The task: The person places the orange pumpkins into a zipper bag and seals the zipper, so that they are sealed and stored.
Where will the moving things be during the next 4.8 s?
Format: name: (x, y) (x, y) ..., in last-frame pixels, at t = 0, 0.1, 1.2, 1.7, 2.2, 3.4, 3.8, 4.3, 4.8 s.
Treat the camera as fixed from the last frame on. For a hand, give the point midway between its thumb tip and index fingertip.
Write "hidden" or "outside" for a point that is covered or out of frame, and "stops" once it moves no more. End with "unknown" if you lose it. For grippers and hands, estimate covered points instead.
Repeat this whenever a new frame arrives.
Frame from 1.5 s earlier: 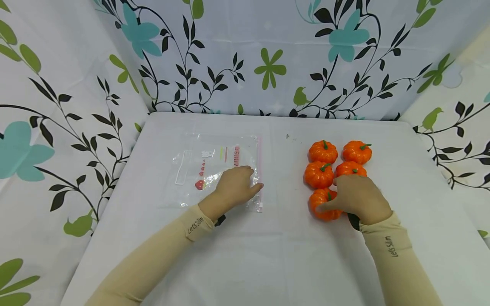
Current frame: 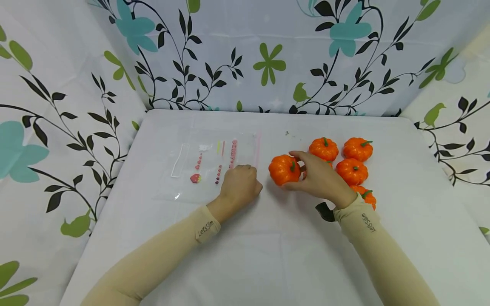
small orange pumpkin: (284, 170) (281, 166) (255, 166) (250, 168) (234, 163) (210, 162) (201, 159) stops
left hand: (246, 182) (247, 182) (246, 172) (246, 173) (248, 176) (249, 167) (255, 170) (251, 174) (249, 173)
right hand: (281, 170) (278, 166) (251, 168) (246, 171) (247, 165) (246, 169) (252, 173) (256, 169) (305, 153)

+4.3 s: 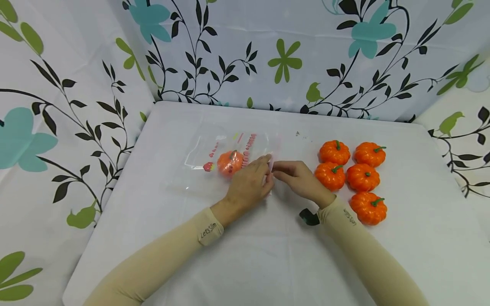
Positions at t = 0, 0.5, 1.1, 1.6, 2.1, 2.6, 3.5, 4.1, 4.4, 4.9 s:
small orange pumpkin: (330, 176) (330, 176) (329, 176) (327, 176) (295, 166) (271, 161) (246, 160) (244, 159) (238, 160) (238, 161)
right hand: (267, 170) (320, 156) (328, 177) (325, 179) (294, 168) (269, 161) (253, 160) (251, 157) (249, 160) (253, 162)

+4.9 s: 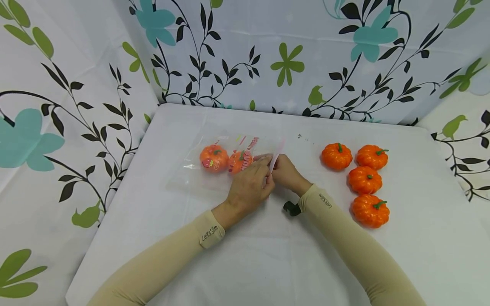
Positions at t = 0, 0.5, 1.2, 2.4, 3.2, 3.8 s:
small orange pumpkin: (240, 162) (232, 170) stops
small orange pumpkin: (336, 156) (336, 156) (336, 156) (319, 156) (290, 162) (274, 163)
right hand: (255, 164) (261, 174) (325, 134) (318, 157) (289, 162) (272, 164)

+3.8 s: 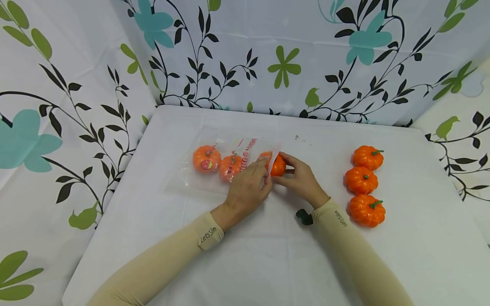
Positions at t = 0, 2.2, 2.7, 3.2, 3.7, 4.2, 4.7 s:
clear zipper bag with red print: (224, 161) (228, 165) (228, 165) (229, 164) (229, 165) (231, 165) (233, 165)
small orange pumpkin: (272, 164) (231, 148) (218, 149) stops
left hand: (262, 178) (265, 179) (265, 181) (267, 178) (266, 182) (268, 184) (270, 184)
right hand: (270, 165) (249, 158) (243, 159) unknown

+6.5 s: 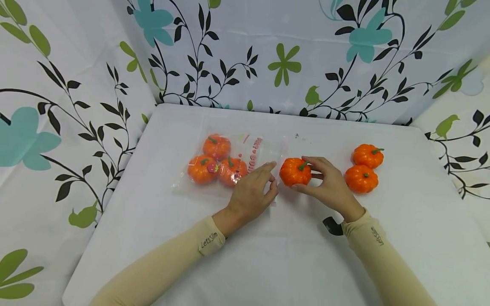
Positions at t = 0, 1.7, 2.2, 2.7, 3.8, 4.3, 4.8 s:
small orange pumpkin: (296, 173) (249, 152) (247, 152) stops
right hand: (293, 171) (251, 155) (263, 158) (259, 160) (365, 167) (363, 181) (353, 179)

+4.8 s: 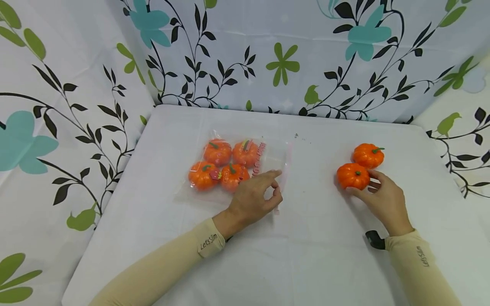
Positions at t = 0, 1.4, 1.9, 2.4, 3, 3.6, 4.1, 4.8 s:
small orange pumpkin: (353, 177) (268, 162) stops
right hand: (353, 179) (270, 162) (269, 162) (270, 160) (279, 162) (338, 145) (368, 148) (369, 155)

